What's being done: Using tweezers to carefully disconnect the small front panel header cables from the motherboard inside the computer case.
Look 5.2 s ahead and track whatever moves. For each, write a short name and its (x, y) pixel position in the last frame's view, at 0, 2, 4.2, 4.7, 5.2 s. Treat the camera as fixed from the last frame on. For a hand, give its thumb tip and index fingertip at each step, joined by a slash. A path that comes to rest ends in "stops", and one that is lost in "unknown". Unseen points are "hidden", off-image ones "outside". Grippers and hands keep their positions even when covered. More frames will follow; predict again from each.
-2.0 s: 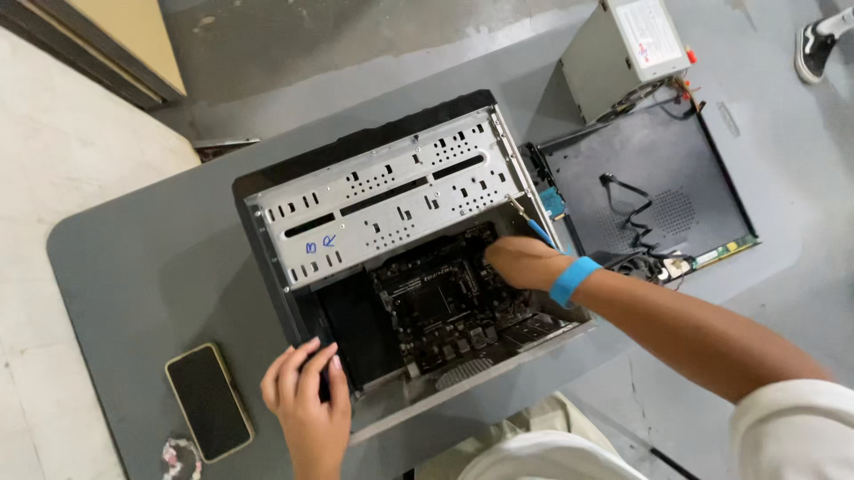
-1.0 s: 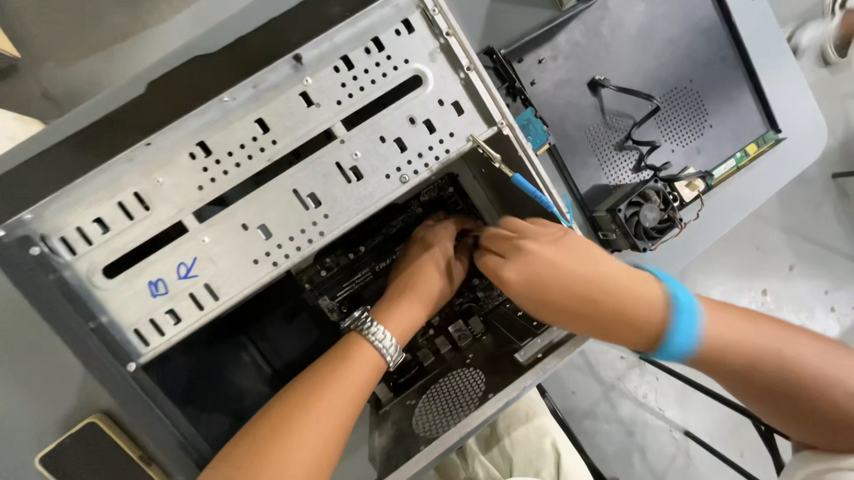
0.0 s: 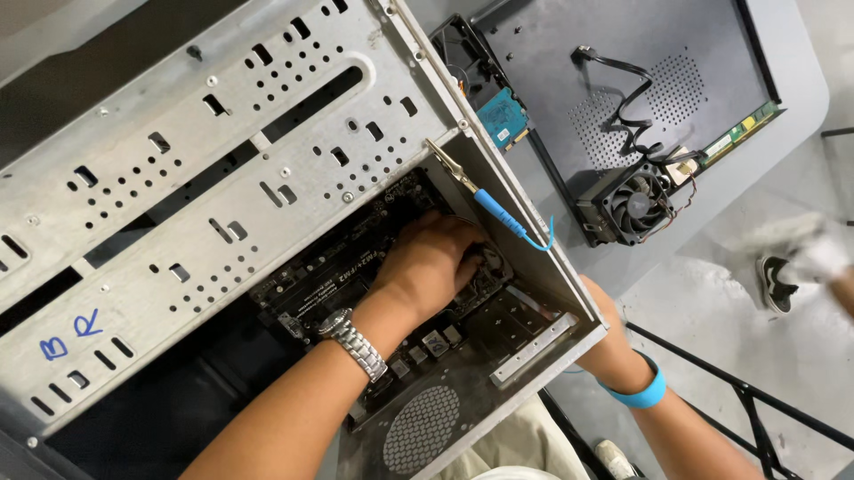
front panel header cable bundle: (486, 253) (445, 227) (436, 225) hidden hidden
left hand: (480, 265)/(482, 247) outside unknown
right hand: (541, 318)/(547, 301) (495, 291)/(495, 279) (469, 259)/(483, 261) (474, 261)/(477, 263) (480, 259)/(475, 260)

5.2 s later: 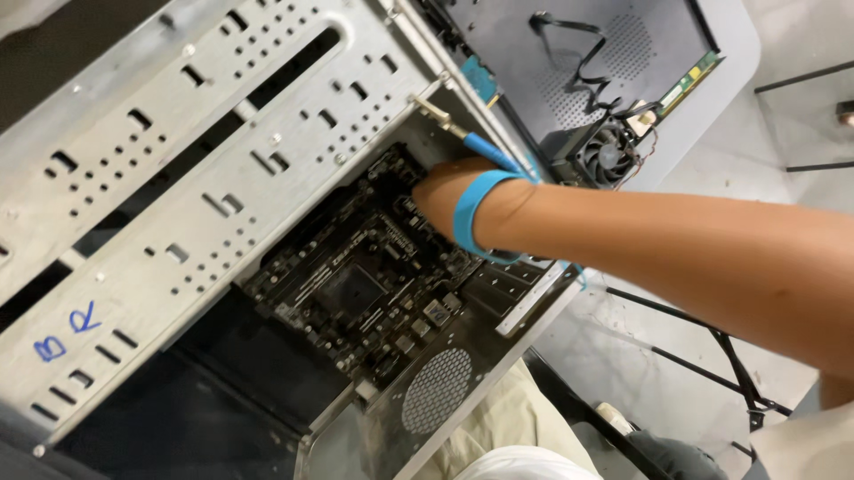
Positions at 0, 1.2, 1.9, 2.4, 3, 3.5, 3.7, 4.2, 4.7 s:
front panel header cable bundle: hidden (387, 249) (450, 214) (445, 231) (420, 218) (401, 218) (407, 233) stops
right hand: (469, 221)/(464, 224) (483, 295)/(481, 280) (636, 256)/(634, 240) (559, 281)/(546, 259) (477, 265)/(485, 264) (475, 236)/(479, 232) (480, 237)/(477, 226) (450, 228)/(462, 232) (458, 236)/(466, 242)

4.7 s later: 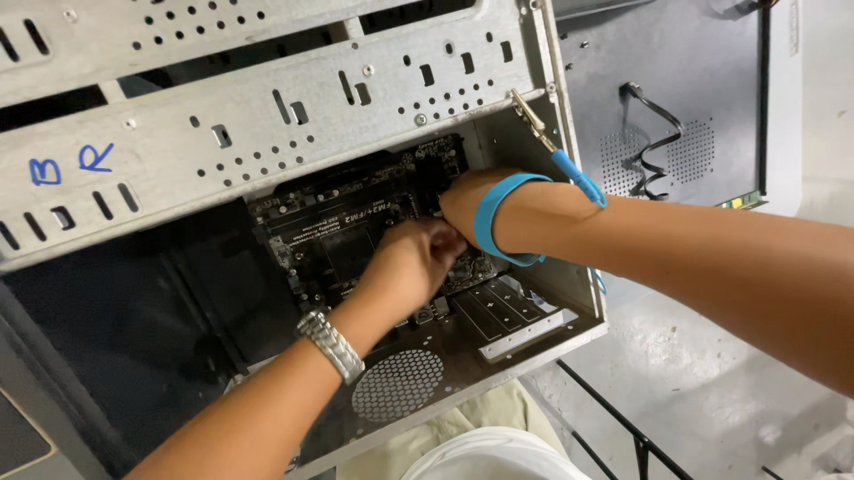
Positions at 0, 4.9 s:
front panel header cable bundle: (444, 216) (463, 183)

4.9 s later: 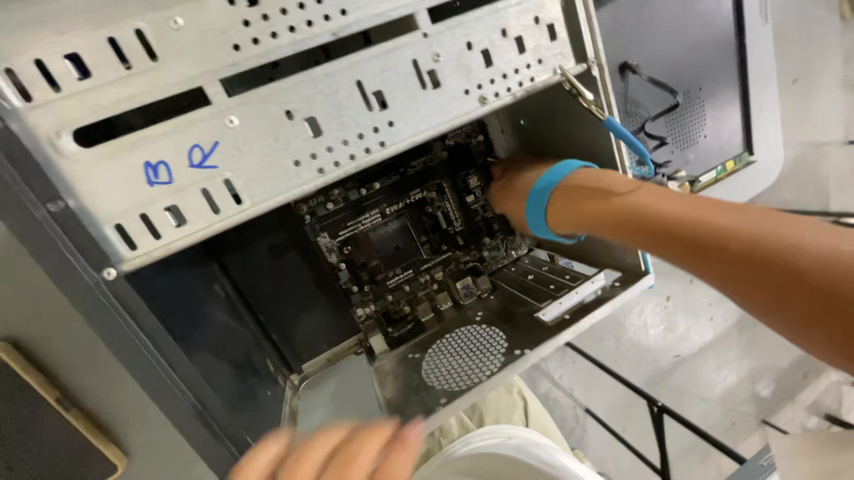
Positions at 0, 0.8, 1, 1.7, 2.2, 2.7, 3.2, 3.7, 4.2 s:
alligator clip with blue sleeve: (606, 120) (606, 120) (606, 120) (606, 120) (598, 120) (568, 143) stops
front panel header cable bundle: (491, 169) (524, 197) (523, 182) (516, 178) (514, 175) (516, 170) (521, 168) (517, 168) (516, 174)
right hand: (524, 216)/(510, 219) (681, 266)/(656, 259) (681, 250)/(650, 248) (661, 248)/(639, 244) (665, 208)/(636, 191) (606, 199)/(587, 191) (606, 197)/(587, 196) (608, 194)/(588, 198) (611, 197)/(592, 201)

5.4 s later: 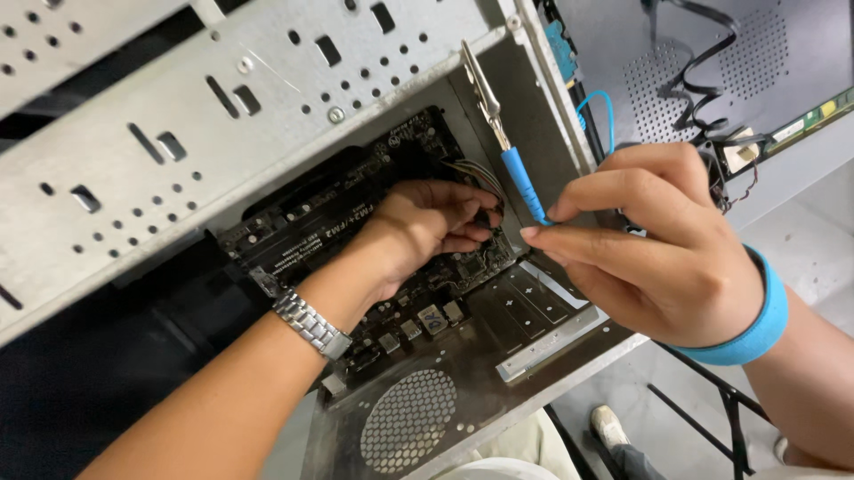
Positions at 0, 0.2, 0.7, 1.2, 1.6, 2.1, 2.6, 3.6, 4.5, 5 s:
alligator clip with blue sleeve: (508, 152) (506, 152) (504, 149) (491, 151) (490, 157) (494, 159) (501, 148) (463, 81) (469, 98) (470, 104)
front panel header cable bundle: (480, 181) (479, 179) (478, 177) (477, 174) (474, 174) (475, 174) (477, 194) hidden (444, 163) hidden
left hand: (476, 211)/(496, 210) (478, 206)/(494, 208) (468, 217)/(491, 203) (486, 201)/(493, 195) (484, 201)/(490, 203) (492, 209)/(498, 205) (453, 218)/(486, 194) (460, 221)/(475, 207) (458, 213)/(474, 199) (477, 212)/(460, 211)
right hand: (561, 248)/(535, 244) (557, 250)/(532, 242) (551, 242)/(527, 236) (550, 241)/(518, 242) (543, 247)/(517, 243) (549, 246)/(517, 242) (483, 300)/(483, 290) (453, 202)/(474, 214) (461, 206)/(459, 198) (471, 194)/(484, 204)

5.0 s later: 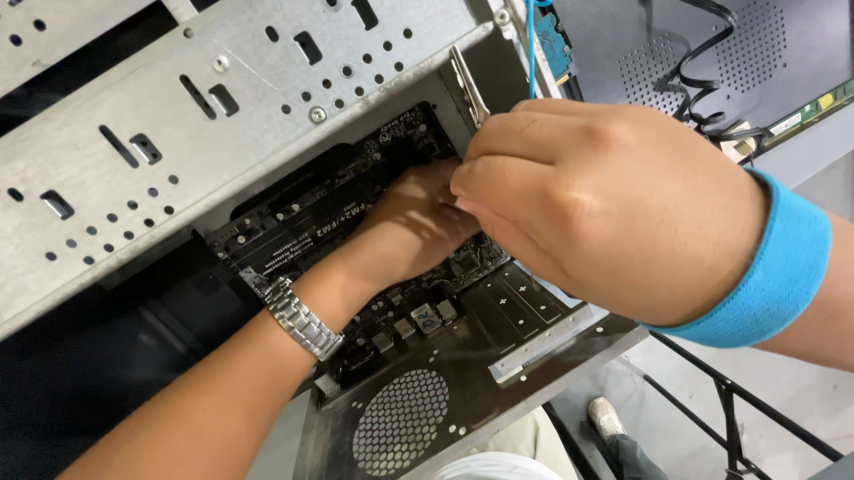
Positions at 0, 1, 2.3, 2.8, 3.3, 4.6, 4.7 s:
alligator clip with blue sleeve: (475, 104) (472, 118) (489, 158) stops
front panel header cable bundle: hidden hidden (494, 172) (493, 168) (487, 160) stops
left hand: (481, 210)/(464, 210) (476, 220)/(475, 244) (483, 234)/(483, 241) (486, 230)/(483, 248) (499, 211)/(517, 209) (495, 218)/(511, 213) (496, 208)/(511, 207)
right hand: (479, 197)/(492, 207) (478, 206)/(500, 212) (496, 213)/(483, 204) (501, 203)/(484, 203) (510, 202)/(488, 202) (523, 204)/(488, 202) (521, 201)/(489, 202)

